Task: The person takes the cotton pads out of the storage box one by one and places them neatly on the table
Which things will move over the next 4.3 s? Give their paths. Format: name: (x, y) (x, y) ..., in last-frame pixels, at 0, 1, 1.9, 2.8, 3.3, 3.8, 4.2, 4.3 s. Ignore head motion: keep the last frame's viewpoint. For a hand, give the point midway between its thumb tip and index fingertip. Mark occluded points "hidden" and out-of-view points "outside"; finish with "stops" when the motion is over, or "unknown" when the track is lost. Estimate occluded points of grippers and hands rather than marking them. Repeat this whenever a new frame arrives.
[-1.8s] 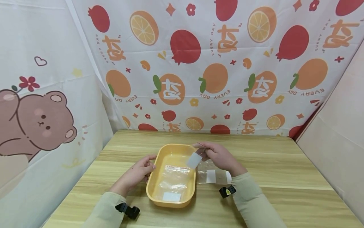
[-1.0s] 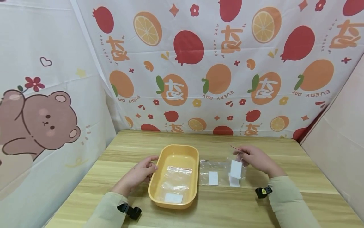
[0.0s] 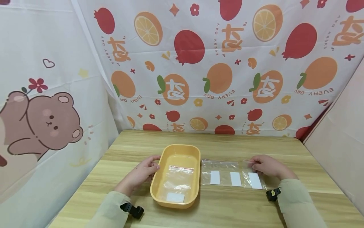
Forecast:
right hand: (243, 168) (239, 162) (238, 155) (213, 156) (198, 159) (190, 162) (187, 164) (186, 165)

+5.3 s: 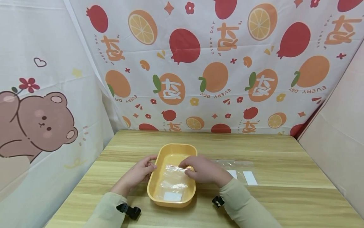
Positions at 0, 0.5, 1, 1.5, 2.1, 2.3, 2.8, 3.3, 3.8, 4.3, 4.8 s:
cotton pad in clear zip bag: (175, 184) (175, 184) (174, 184) (174, 184) (172, 183) (171, 181) (175, 166) (193, 152) (225, 154) (247, 159) (252, 161)
right hand: (173, 170) (164, 175) (166, 169) (166, 169) (165, 170) (162, 165) (170, 152) (192, 141) (215, 145) (234, 145) (242, 147)

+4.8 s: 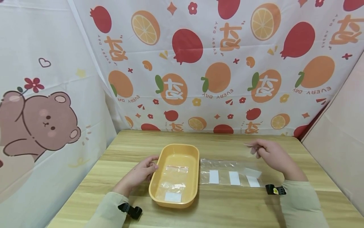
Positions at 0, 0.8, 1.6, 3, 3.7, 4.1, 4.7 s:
cotton pad in clear zip bag: (254, 162) (262, 173) (284, 177) (275, 178) stops
right hand: (244, 148) (250, 161) (270, 166) (257, 164) (256, 160) (255, 158) (250, 154)

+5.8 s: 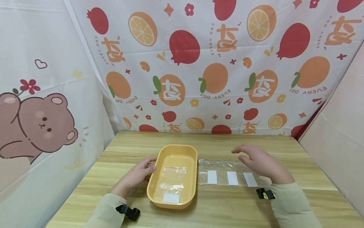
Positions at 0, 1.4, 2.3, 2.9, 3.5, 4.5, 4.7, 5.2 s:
cotton pad in red-striped clear zip bag: (173, 184) (173, 184) (172, 186) (172, 186) (169, 180) (204, 161) (235, 161) (283, 165)
right hand: (226, 156) (171, 170) (163, 173) (163, 177) (159, 165) (197, 149) (220, 148) (273, 153)

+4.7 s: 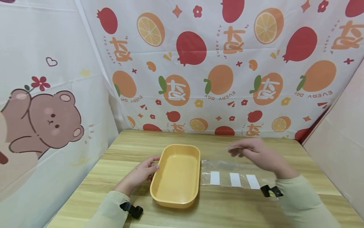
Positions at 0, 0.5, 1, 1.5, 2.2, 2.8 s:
cotton pad in red-striped clear zip bag: (239, 162) (286, 168) (320, 198) (306, 187) (301, 183) (298, 182)
right hand: (225, 149) (277, 156) (305, 184) (289, 175) (284, 170) (279, 167)

